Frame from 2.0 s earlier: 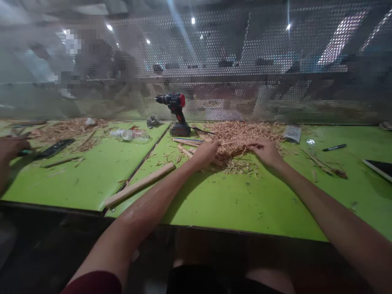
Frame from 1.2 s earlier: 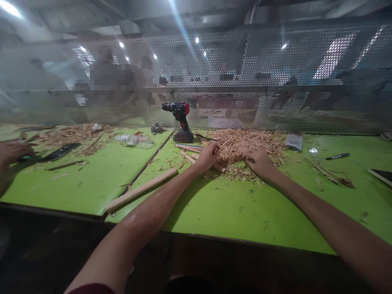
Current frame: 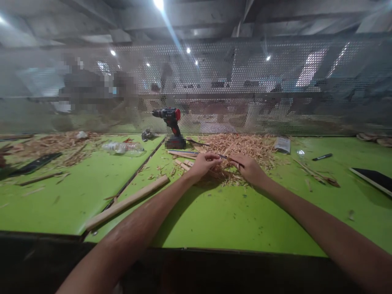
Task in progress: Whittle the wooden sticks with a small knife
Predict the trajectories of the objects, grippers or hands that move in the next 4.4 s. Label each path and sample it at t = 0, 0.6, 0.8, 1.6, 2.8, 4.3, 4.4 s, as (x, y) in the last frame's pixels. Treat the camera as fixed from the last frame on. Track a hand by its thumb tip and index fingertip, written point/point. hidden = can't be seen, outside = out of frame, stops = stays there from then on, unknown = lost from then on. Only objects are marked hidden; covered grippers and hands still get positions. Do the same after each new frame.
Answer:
small carving knife: (232, 161) (246, 153) (246, 150) (237, 154) (229, 164) (252, 148) (245, 150)
right hand: (231, 161)/(224, 159) (242, 154)/(236, 153) (243, 153)/(237, 152) (239, 157)/(233, 157) (229, 165)/(223, 161) (250, 149)/(246, 144) (244, 151)/(239, 146)

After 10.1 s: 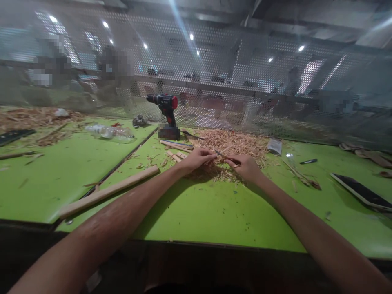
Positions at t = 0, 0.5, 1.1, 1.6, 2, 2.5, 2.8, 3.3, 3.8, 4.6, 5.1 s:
small carving knife: (227, 158) (229, 157) (231, 155) (234, 154) (234, 154) (244, 152) (227, 158) (228, 158) (241, 152) (229, 157) (225, 154)
right hand: (225, 160)/(222, 162) (229, 158)/(224, 158) (231, 156)/(227, 155) (233, 154)/(232, 154) (234, 154)/(232, 154) (238, 149)/(236, 151) (225, 160)/(221, 161) (225, 158)/(224, 159) (238, 152)/(236, 154) (227, 158)/(223, 156) (224, 156)/(219, 156)

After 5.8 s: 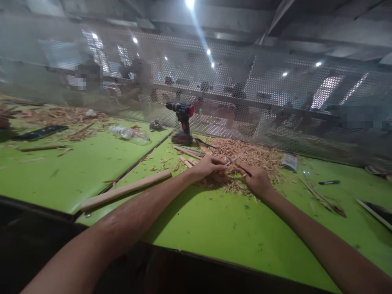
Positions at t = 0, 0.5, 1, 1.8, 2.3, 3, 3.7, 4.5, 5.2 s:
small carving knife: (239, 167) (237, 169) (237, 169) (237, 168) (237, 167) (258, 159) (239, 167) (235, 170) (238, 169)
right hand: (239, 168)/(234, 166) (235, 170)/(231, 167) (237, 169)/(233, 167) (237, 169)/(234, 166) (236, 169)/(234, 165) (257, 158)/(254, 158) (238, 167)/(232, 167) stops

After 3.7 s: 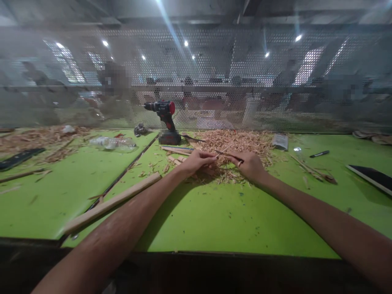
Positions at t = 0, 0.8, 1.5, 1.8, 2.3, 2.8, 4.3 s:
small carving knife: (230, 155) (226, 159) (229, 158) (246, 144) (232, 155) (230, 155) (233, 155)
right hand: (228, 156)/(224, 157) (225, 160)/(221, 159) (226, 158)/(224, 158) (243, 143)/(241, 144) (229, 155)/(225, 155) stops

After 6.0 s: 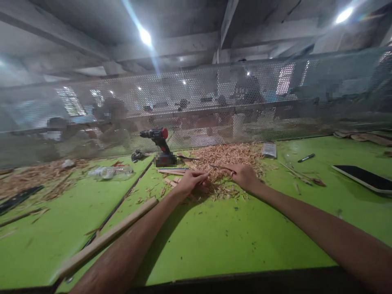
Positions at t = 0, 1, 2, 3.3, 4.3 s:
small carving knife: (224, 168) (229, 166) (234, 161) (230, 165) (229, 164)
right hand: (225, 169)/(220, 169) (229, 166)/(226, 165) (229, 162)/(225, 161) (227, 164)/(223, 164) (228, 165)/(227, 165)

